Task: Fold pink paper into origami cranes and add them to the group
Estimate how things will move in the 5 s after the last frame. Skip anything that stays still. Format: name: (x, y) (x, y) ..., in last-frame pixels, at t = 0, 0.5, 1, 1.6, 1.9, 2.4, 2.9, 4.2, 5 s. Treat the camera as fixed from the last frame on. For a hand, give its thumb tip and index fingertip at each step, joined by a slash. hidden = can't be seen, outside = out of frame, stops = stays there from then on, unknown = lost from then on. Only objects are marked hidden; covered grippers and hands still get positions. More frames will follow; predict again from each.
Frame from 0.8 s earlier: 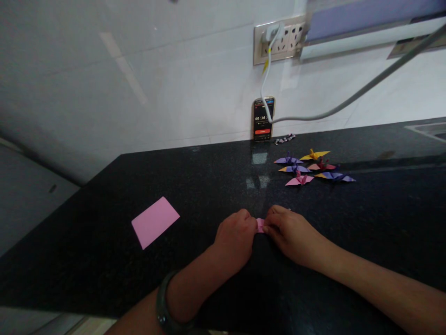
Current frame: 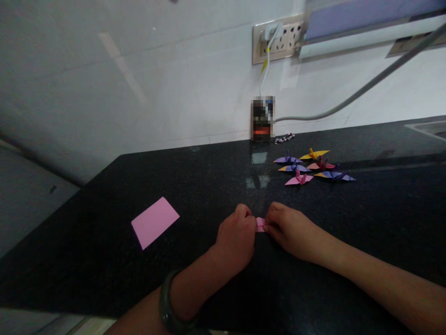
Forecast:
left hand: (253, 226)/(253, 229) (253, 226)/(254, 229) (253, 227)/(254, 230) (250, 239)/(261, 230) (255, 246)/(256, 240) (255, 248)/(256, 240) (253, 235)/(260, 224) (251, 234)/(259, 230) (258, 238)/(261, 239)
right hand: (268, 225)/(269, 231) (267, 225)/(269, 231) (274, 237)/(262, 235) (276, 234)/(265, 235) (277, 234)/(266, 236) (290, 233)/(281, 238) (293, 251)/(283, 254) (277, 236)/(272, 235) (272, 233)/(266, 236)

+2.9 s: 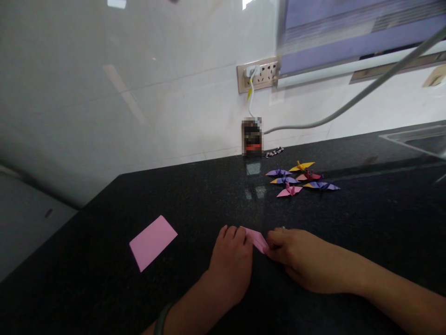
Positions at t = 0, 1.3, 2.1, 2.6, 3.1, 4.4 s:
left hand: (247, 249)/(254, 237) (246, 248)/(253, 244) (252, 252)/(255, 252) (253, 247)/(252, 254) stops
right hand: (284, 262)/(276, 266) (269, 249)/(267, 248) (265, 246)/(261, 250) (263, 244)/(262, 253) (264, 245)/(265, 255) (263, 242)/(265, 250)

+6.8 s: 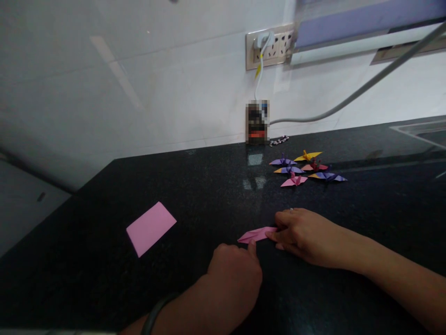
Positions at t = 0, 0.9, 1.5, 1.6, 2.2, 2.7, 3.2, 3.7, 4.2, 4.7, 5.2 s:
partly folded pink origami paper: (260, 234) (259, 225) (250, 207) (253, 204) (274, 203) (272, 209) (276, 217) (272, 215) (268, 212) stops
left hand: (253, 266)/(256, 246) (247, 225)/(243, 232) (252, 213)/(255, 214) (256, 210)/(257, 212) (278, 204)/(275, 209) (276, 210)/(278, 216) (281, 218)/(279, 224) (275, 210)/(278, 219) (273, 203)/(277, 214) (271, 203)/(274, 215) (271, 204)/(274, 217)
right hand: (278, 244)/(278, 245) (270, 224)/(270, 228) (256, 212)/(261, 212) (257, 212)/(262, 210) (280, 200)/(278, 211) (273, 203)/(278, 210) (292, 177)/(288, 185) (283, 191)/(277, 190) (279, 198)/(275, 196) (277, 204)/(272, 203) (275, 202)/(272, 203)

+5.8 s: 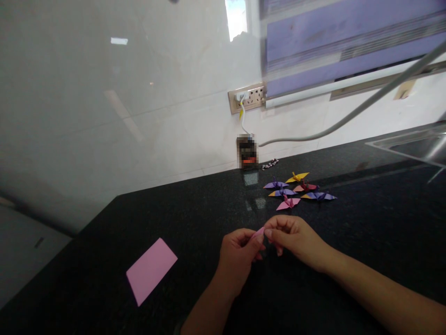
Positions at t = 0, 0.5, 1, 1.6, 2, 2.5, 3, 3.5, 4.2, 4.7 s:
left hand: (263, 235)/(266, 241) (265, 237)/(267, 243) (264, 236)/(266, 241) (259, 232)/(264, 239) (261, 233)/(261, 231) (258, 235)/(260, 241) (262, 237)/(262, 234) (263, 239)/(263, 235) (265, 238)/(265, 238) (262, 239)/(264, 244)
right hand: (264, 231)/(264, 237) (263, 233)/(265, 238) (266, 223)/(267, 239) (266, 226)/(265, 227) (264, 235)/(273, 243) (263, 238)/(267, 244) (268, 237)/(263, 237) (269, 238)/(263, 239) (269, 237)/(266, 242) (269, 241)/(265, 243)

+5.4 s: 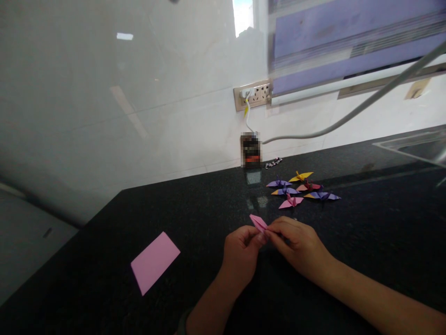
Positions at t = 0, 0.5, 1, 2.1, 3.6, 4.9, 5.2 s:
partly folded pink origami paper: (262, 227) (261, 226) (261, 228) (266, 227) (264, 236) (263, 227) (264, 229)
left hand: (264, 236)/(269, 239) (262, 234)/(270, 236) (265, 237)/(269, 236) (262, 236)/(270, 233) (262, 228)/(262, 230) (262, 235)/(271, 237) (266, 234)/(261, 226)
right hand: (271, 234)/(266, 237) (271, 236)/(264, 238) (272, 238)/(266, 240) (272, 238)/(271, 243) (269, 237)/(271, 247) (271, 238)/(265, 238) (269, 233)/(267, 238)

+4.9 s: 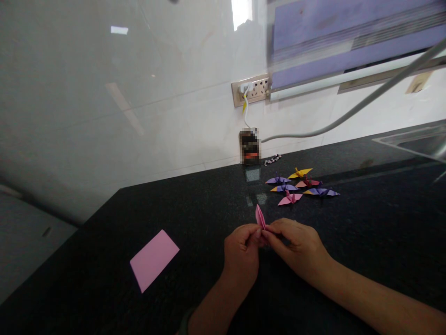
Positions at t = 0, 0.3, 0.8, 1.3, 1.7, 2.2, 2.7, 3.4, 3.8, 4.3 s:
partly folded pink origami paper: (262, 224) (262, 226) (261, 232) (261, 234) (261, 235) (261, 240) (260, 240) (255, 237) (261, 240) (259, 238)
left hand: (261, 232)/(270, 234) (264, 231)/(260, 223) (260, 229)/(260, 236) (262, 229)/(261, 241) (261, 229)/(258, 241) (264, 232)/(263, 244) (263, 231)/(263, 242) (254, 224)/(254, 240) (263, 230)/(264, 243) (258, 226)/(257, 240)
right hand: (269, 236)/(264, 235) (268, 230)/(266, 236) (265, 229)/(265, 238) (264, 232)/(268, 240) (263, 233)/(270, 245) (265, 236)/(273, 249) (268, 245)/(277, 252) (263, 238)/(271, 254) (263, 247)/(268, 260) (268, 252)/(271, 264)

